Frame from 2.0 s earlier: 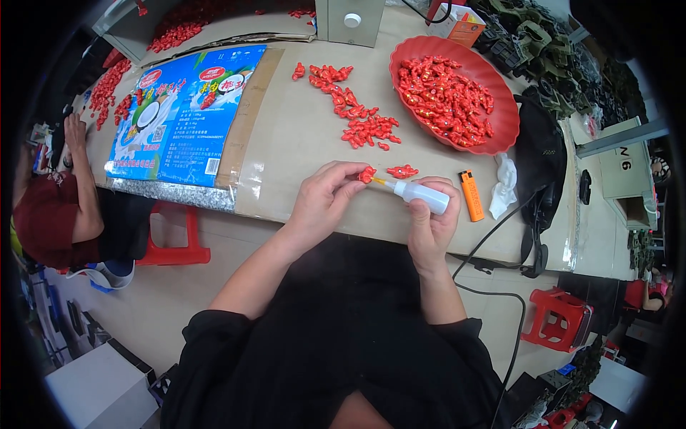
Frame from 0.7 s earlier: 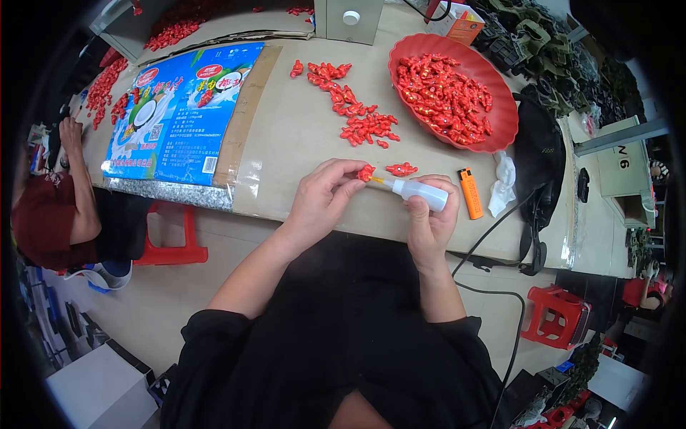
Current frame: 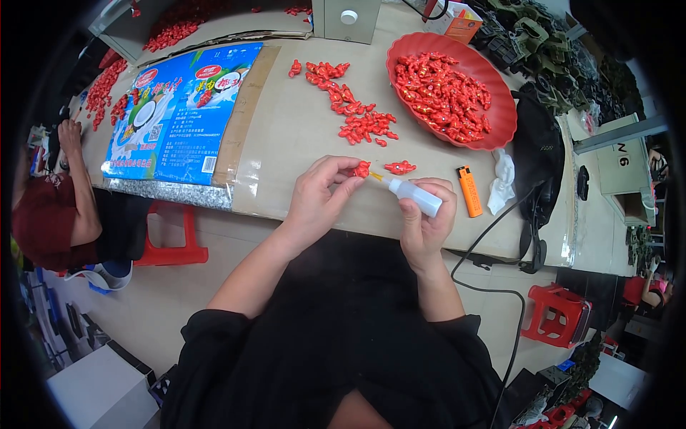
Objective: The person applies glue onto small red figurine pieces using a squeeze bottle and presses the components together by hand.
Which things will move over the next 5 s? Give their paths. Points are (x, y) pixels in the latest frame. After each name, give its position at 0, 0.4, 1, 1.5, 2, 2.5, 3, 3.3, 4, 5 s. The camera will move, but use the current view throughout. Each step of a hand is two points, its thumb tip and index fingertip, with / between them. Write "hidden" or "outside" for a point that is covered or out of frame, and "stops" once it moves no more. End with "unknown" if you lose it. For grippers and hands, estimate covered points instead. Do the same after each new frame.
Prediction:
white glue squeeze bottle: (416, 196) (416, 197) (416, 197) (412, 196) (435, 191) (444, 171) stops
red figurine body: (362, 168) (362, 169) (362, 170) (361, 170) (361, 169) (344, 156) (332, 165) (337, 171) (366, 197) (369, 204)
small red figurine piece: hidden hidden hidden hidden hidden hidden hidden (367, 155) (393, 193) (381, 206)
right hand: (401, 201)/(424, 185) (402, 202)/(425, 186) (401, 201)/(423, 187) (397, 200)/(421, 186) (423, 194)/(441, 183) (438, 176)/(462, 161) (353, 146)/(363, 142) (368, 164)/(372, 156) (406, 186)/(402, 188) (394, 197)/(393, 204)

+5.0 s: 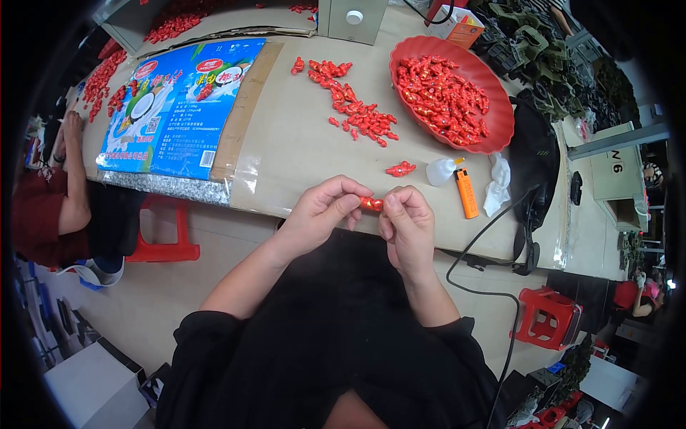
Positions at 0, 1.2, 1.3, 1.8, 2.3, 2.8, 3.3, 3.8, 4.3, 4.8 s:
red figurine body: (369, 203) (367, 195) (367, 195) (364, 195) (363, 193) (366, 191) (382, 188) (376, 184) (362, 189) (368, 194)
right hand: (393, 197)/(392, 204) (384, 195)/(383, 193) (382, 195)/(382, 193) (380, 198)/(380, 198) (378, 195)/(378, 196) (381, 195)/(380, 194) (394, 191)/(392, 191) (393, 186)/(393, 187) (377, 192)/(377, 192) (381, 197)/(381, 193)

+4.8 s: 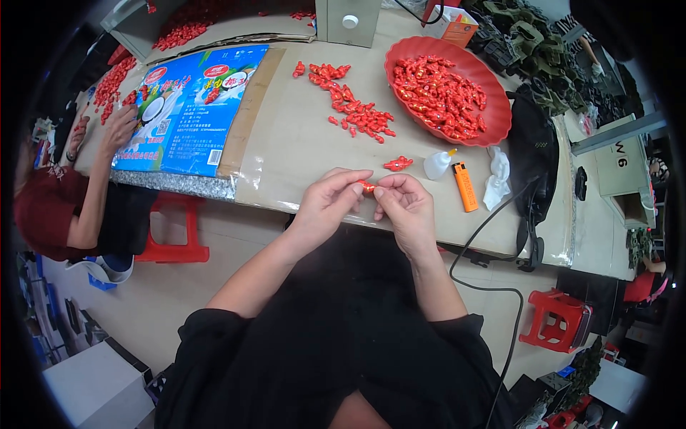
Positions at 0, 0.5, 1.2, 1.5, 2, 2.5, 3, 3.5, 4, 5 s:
white glue squeeze bottle: (437, 164) (437, 164) (437, 164) (437, 164) (437, 164) (437, 164) (437, 164) (442, 164) (421, 169) (428, 170)
red figurine body: (299, 70) (299, 70) (299, 70) (299, 70) (299, 70) (299, 70) (298, 74) (326, 118) (383, 174) (365, 165)
left hand: (361, 192)/(371, 177) (359, 191)/(368, 168) (362, 195)/(370, 181) (361, 197)/(369, 184) (399, 168)/(406, 155) (431, 108)/(440, 96) (286, 79)/(301, 62) (326, 125)/(322, 121) (377, 181)/(386, 166) (369, 179)/(366, 160)
right hand: (379, 191)/(380, 187) (376, 200)/(378, 189) (375, 193)/(377, 189) (373, 195)/(375, 192) (430, 195)/(430, 189) (454, 195)/(454, 190) (460, 193)/(464, 183) (434, 169)/(454, 153) (438, 167)/(424, 143) (433, 174)/(435, 161)

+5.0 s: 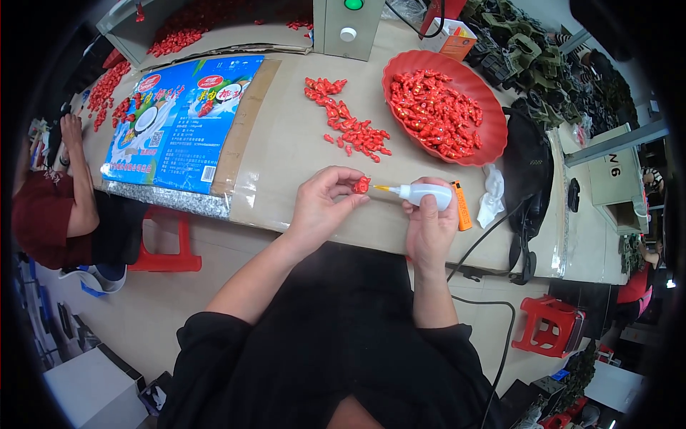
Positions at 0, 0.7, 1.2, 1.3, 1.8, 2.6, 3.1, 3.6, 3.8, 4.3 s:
white glue squeeze bottle: (426, 194) (415, 205) (415, 206) (415, 206) (416, 207) (415, 209) (412, 208) (440, 194) (433, 184) (427, 182)
red figurine body: (361, 186) (361, 186) (361, 186) (361, 186) (359, 185) (359, 185) (359, 185) (358, 182) (353, 176) (337, 189)
right hand: (429, 196)/(431, 182) (411, 212)/(421, 198) (410, 212)/(421, 197) (410, 212)/(421, 197) (408, 213)/(421, 198) (407, 216)/(423, 199) (404, 213)/(419, 198) (436, 197)/(447, 185) (429, 186)/(448, 175) (377, 169)/(388, 161)

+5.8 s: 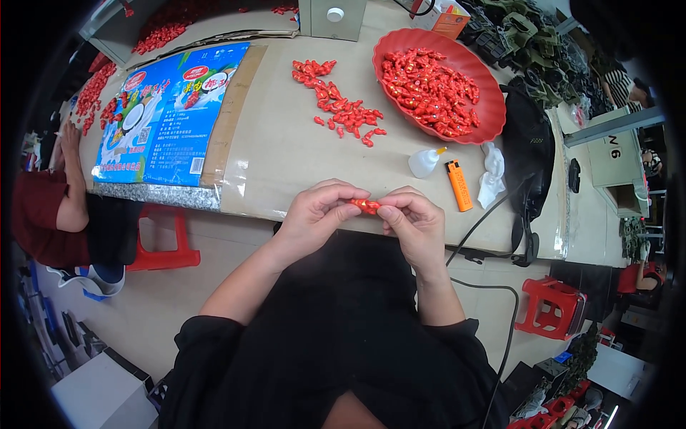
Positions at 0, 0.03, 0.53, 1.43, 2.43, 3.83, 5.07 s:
left hand: (357, 209)/(367, 197) (357, 210)/(367, 197) (357, 212)/(367, 201) (359, 205)/(368, 194) (358, 201)/(367, 189) (354, 204)/(363, 184) (324, 73)/(330, 58)
right hand: (384, 209)/(381, 205) (384, 209)/(380, 205) (382, 212)/(379, 207) (379, 202)/(377, 201) (376, 203)/(374, 201) (375, 205)/(378, 192) (428, 191)/(430, 185)

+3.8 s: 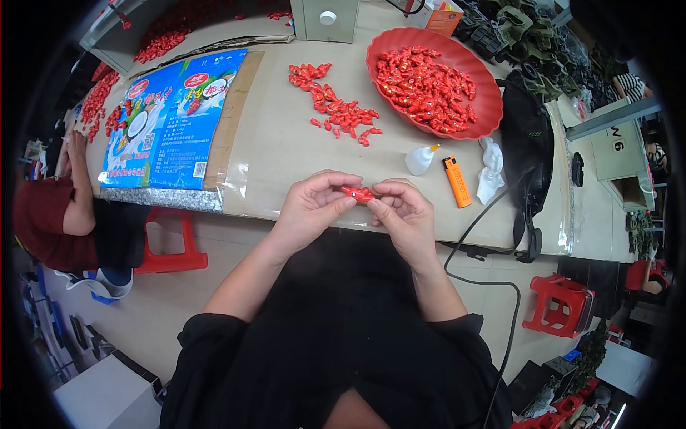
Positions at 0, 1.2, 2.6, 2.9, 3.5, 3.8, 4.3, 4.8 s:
white glue squeeze bottle: (419, 160) (419, 160) (421, 159) (413, 176) (378, 179) (376, 179) (426, 165) (412, 178)
bunch of red figurine bodies: (310, 78) (312, 72) (291, 127) stops
red figurine body: hidden hidden hidden (322, 168) (353, 192) (354, 188) (349, 166) (349, 169)
left hand: (352, 203)/(360, 183) (320, 76)/(325, 61) (321, 170)/(323, 156) (323, 169)/(336, 164) (354, 194)/(369, 185) (349, 196)/(363, 179) (347, 179)/(354, 163) (344, 180)/(351, 164)
right hand: (373, 204)/(375, 191) (426, 189)/(428, 183) (419, 164)/(432, 148) (425, 177)/(415, 151) (393, 179)/(385, 159) (395, 176)/(384, 159) (439, 170)/(431, 153) (415, 182)/(418, 166)

